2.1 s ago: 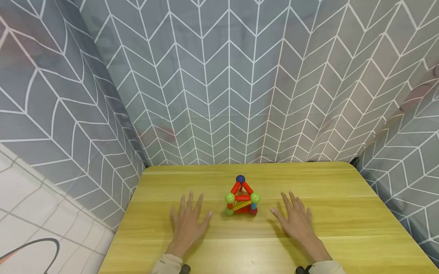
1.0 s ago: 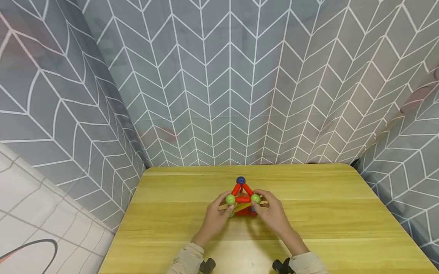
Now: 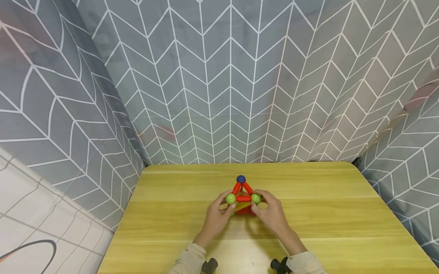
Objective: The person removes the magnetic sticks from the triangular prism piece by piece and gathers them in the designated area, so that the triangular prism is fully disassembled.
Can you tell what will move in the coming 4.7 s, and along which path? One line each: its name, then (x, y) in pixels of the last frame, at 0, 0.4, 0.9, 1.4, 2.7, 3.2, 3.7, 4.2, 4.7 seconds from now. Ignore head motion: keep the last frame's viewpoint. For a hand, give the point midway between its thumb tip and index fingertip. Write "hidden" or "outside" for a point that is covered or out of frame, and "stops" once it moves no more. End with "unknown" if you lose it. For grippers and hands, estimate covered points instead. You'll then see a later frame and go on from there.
right hand: (251, 200) (251, 199) (250, 199) (250, 199) (250, 198) (255, 195) (259, 194) (256, 197) (253, 198)

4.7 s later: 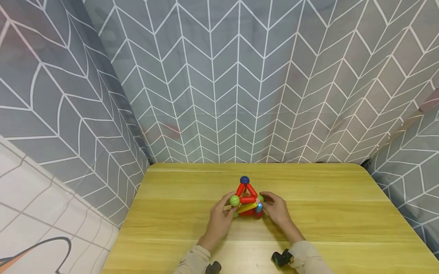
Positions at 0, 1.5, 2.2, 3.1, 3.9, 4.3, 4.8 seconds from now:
right hand: (258, 199) (258, 197) (260, 189) (248, 188) stops

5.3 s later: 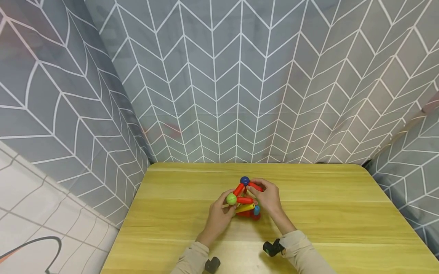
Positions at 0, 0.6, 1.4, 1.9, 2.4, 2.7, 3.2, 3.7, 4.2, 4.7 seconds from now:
red magnetic stick: (255, 186) (255, 186) (255, 186) (257, 186) (266, 186) (269, 189) (273, 193) (273, 201) (273, 206) (270, 209)
right hand: (247, 186) (247, 185) (246, 185) (248, 186) (257, 185) (259, 188) (266, 192) (269, 201) (270, 206) (269, 209)

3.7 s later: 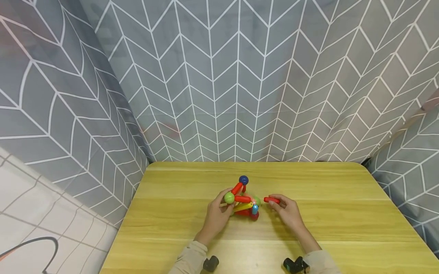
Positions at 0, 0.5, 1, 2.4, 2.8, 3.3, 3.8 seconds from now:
red magnetic stick: (272, 200) (272, 205) (269, 209) (270, 208) (271, 207) (267, 205) hidden
right hand: (268, 200) (269, 206) (268, 208) (268, 208) (270, 208) (257, 203) (256, 197)

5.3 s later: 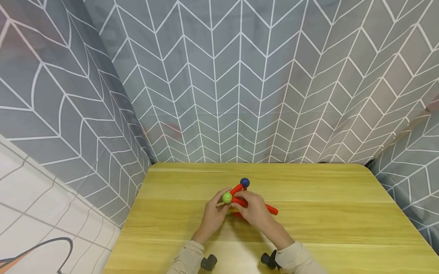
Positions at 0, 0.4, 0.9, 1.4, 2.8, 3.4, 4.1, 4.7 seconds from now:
red magnetic stick: (240, 202) (238, 202) (238, 202) (238, 202) (261, 193) (271, 202) (273, 216) (269, 218)
right hand: (230, 202) (229, 202) (229, 202) (230, 202) (251, 190) (266, 201) (270, 217) (268, 221)

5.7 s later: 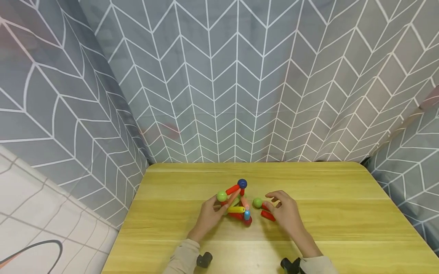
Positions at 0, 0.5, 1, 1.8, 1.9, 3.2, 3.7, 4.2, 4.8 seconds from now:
magnetic stick-and-ball prism: (237, 205) (237, 212) stops
dark blue magnetic ball: (242, 183) (247, 193) (248, 197) (248, 197) (248, 197) (260, 187) (271, 192) (270, 196) (267, 197)
right hand: (263, 201) (244, 193) (240, 198) (241, 199) (240, 199) (252, 186) (265, 191) (265, 196) (265, 196)

